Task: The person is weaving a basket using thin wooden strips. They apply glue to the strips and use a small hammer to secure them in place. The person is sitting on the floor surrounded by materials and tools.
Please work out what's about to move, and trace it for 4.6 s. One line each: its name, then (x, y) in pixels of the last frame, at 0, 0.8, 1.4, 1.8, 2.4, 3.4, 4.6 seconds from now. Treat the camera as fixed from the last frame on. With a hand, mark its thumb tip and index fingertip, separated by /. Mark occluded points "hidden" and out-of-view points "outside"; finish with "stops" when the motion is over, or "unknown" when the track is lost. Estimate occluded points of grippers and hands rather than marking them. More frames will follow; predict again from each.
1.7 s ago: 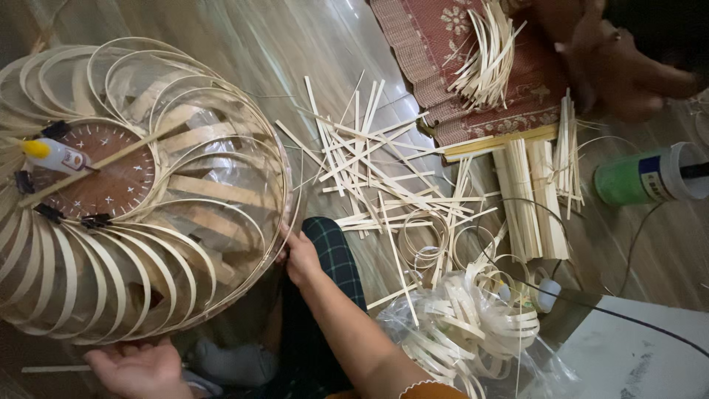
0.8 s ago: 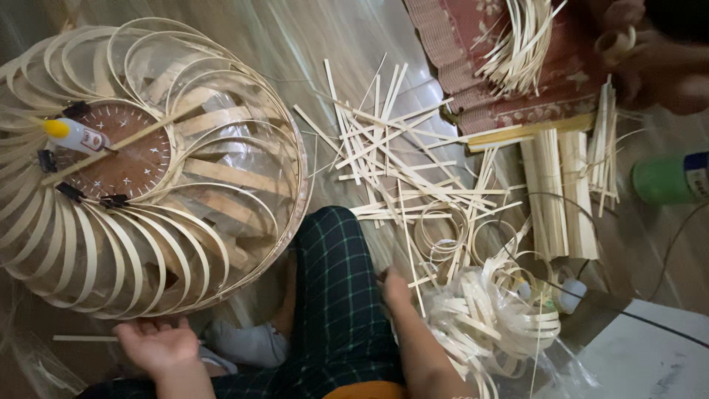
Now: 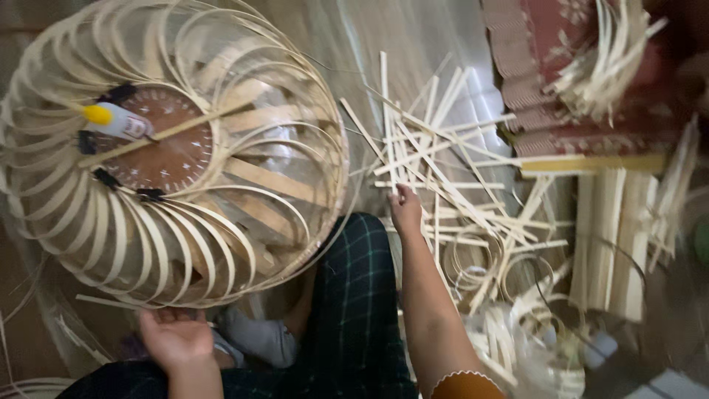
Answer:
round bamboo basket frame: (172, 150) (170, 154) (176, 169) stops
thin flat bamboo strip: (397, 166) (420, 171) (396, 328) (312, 331) (246, 298) (275, 299) (300, 256)
left hand: (141, 308)/(152, 290) (142, 307)/(154, 290) (300, 330)/(292, 294) (353, 345)/(353, 326) (235, 308)/(246, 280) (242, 279)/(254, 266) (196, 283)/(176, 264)
right hand: (391, 196)/(398, 186) (431, 207)/(436, 196) (410, 325)/(406, 323) (300, 380)/(309, 370) (291, 311)/(291, 302) (281, 301)/(285, 292) (303, 263)/(301, 252)

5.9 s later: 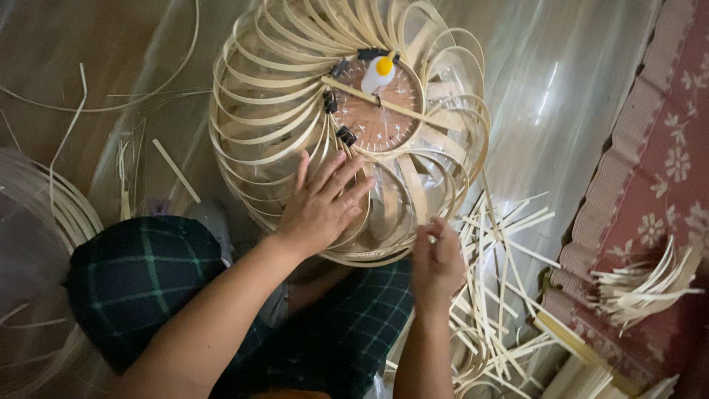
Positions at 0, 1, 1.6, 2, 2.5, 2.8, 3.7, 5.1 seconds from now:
round bamboo basket frame: (349, 124) (327, 112) (327, 116) (323, 113) (319, 113) (320, 116) (322, 119) (318, 124)
thin flat bamboo strip: (421, 211) (428, 185) (398, 228) (390, 209) (395, 202) (402, 193) (388, 182) (402, 233)
left hand: (358, 209)/(373, 179) (365, 212)/(365, 165) (366, 212)/(366, 170) (369, 210)/(366, 165) (369, 210)/(368, 164) (367, 210)/(366, 162) (365, 211)/(368, 169) (371, 213)/(372, 167)
right hand: (422, 228)/(436, 218) (418, 215)/(422, 200) (404, 234)/(395, 208) (391, 206)/(385, 187) (388, 195)/(387, 185) (388, 186)/(390, 176) (387, 178)/(390, 173) (442, 273)/(438, 284)

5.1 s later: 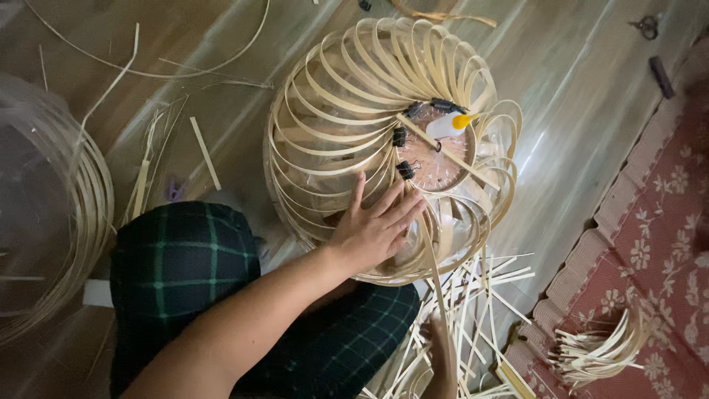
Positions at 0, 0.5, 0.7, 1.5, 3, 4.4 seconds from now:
round bamboo basket frame: (391, 151) (388, 157) (390, 165) (387, 164) (386, 161) (387, 157)
glue bottle with yellow cap: (449, 125) (449, 125) (449, 125) (444, 247) (445, 230) (453, 233)
thin flat bamboo strip: (433, 269) (436, 289) (428, 258) (425, 247) (423, 241) (428, 247)
right hand: (432, 309)/(423, 319) (501, 234)/(512, 221) (444, 176)/(477, 149) (431, 253)/(454, 238) (433, 227)/(452, 221) (441, 225)/(459, 220)

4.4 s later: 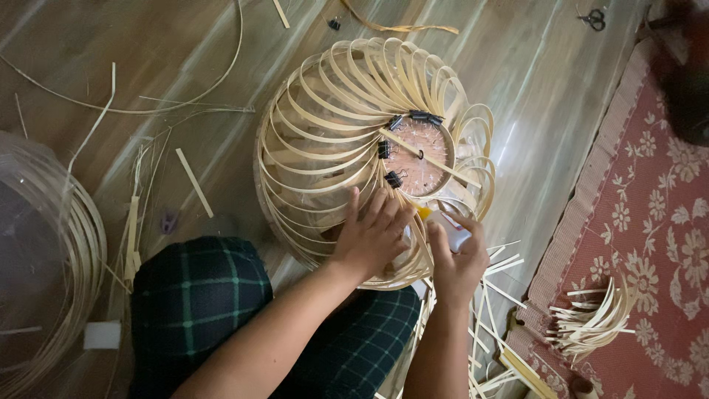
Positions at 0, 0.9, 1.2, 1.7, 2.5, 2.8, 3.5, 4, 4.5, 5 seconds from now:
round bamboo basket frame: (374, 163) (375, 162) (374, 163) (380, 173) (378, 177) (378, 179) (373, 172) stops
glue bottle with yellow cap: (445, 228) (444, 223) (466, 223) (457, 160) (465, 150) stops
thin flat bamboo strip: (422, 244) (422, 244) (428, 260) hidden hidden hidden (421, 258) (420, 263) (425, 264) (427, 265)
black binder clip: (433, 119) (433, 119) (433, 119) (433, 119) hidden hidden hidden (410, 198) (407, 196) (405, 192)
right hand: (434, 221)/(449, 216) (434, 218)/(449, 214) (468, 219)/(471, 213) (446, 160)/(467, 152) (421, 148)/(432, 125) (421, 135)/(432, 131) (431, 205)/(432, 195) (409, 209)/(420, 186) (409, 203)/(413, 189) (407, 198)/(413, 180)

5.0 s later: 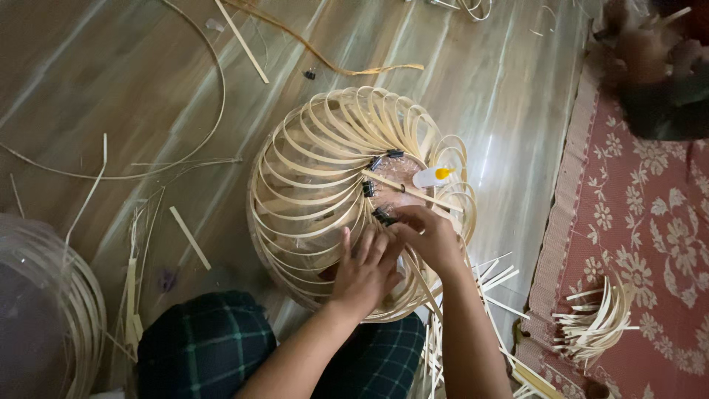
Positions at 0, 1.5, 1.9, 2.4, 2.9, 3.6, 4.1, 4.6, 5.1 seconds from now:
round bamboo basket frame: (361, 204) (396, 191) (430, 210) (418, 207) (412, 210) (405, 206) (405, 206) (407, 201) (438, 219)
wooden-handled knife tool: hidden outside outside (475, 396) (418, 365) (397, 337) (399, 351) (409, 340) (394, 321)
thin flat bamboo strip: (427, 288) (469, 291) (469, 291) (469, 291) (469, 291) (469, 291) (469, 291) (422, 295) (408, 263)
black binder clip: (393, 222) (418, 212) stops
left hand: (402, 276)/(401, 238) (365, 272)/(364, 239) (374, 277)/(378, 245) (347, 268)/(342, 238) (341, 260)/(334, 232) (362, 274)/(356, 239) (415, 369)/(427, 362) (404, 305)/(414, 299) (385, 286)/(395, 278)
right hand: (396, 227)/(399, 209) (378, 307)/(376, 295) (393, 373)/(389, 374) (458, 387)/(460, 390) (377, 343)/(385, 332) (361, 321)/(370, 310) (360, 303)/(358, 295) (390, 334)/(387, 333) (361, 297)/(364, 298)

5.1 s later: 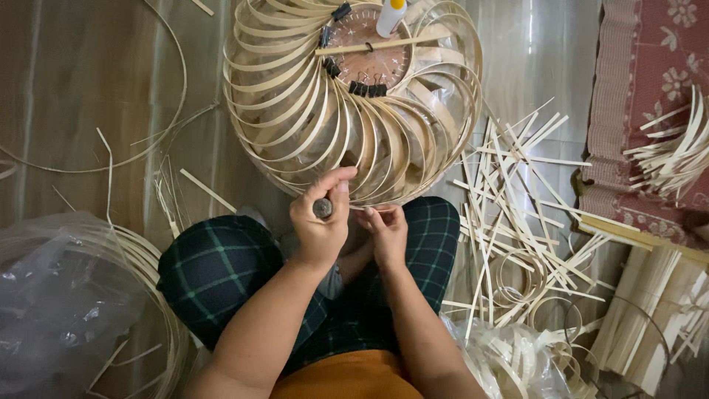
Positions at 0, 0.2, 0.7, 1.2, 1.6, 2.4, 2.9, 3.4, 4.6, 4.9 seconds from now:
round bamboo basket frame: (352, 82) (354, 81) (354, 83) (356, 87) (366, 83) (374, 77) (368, 76) (365, 78) (358, 85) (356, 87)
wooden-handled knife tool: (322, 208) (323, 204) (351, 217) (379, 245) (347, 223) (355, 217) (411, 252) (499, 235) hidden hidden
thin flat bamboo strip: (390, 155) (390, 154) (391, 155) (401, 163) (395, 155) (395, 153) (404, 149) stops
left hand: (342, 183)/(349, 170) (343, 179)/(347, 166) (375, 203)/(387, 190) (399, 232)/(412, 221) (365, 201)/(372, 191) (369, 198)/(377, 187) (433, 257)/(444, 241) (361, 223)/(354, 209) (362, 241)/(368, 209) (356, 239)/(368, 209)
right hand: (370, 209)/(376, 209) (366, 208)/(372, 208) (369, 209)/(373, 198) (366, 213)/(375, 205) (369, 210)/(374, 204) (367, 210)/(374, 202) (368, 237)/(368, 220) (460, 225)/(457, 221) (443, 277)/(458, 275) (455, 235)/(463, 232)

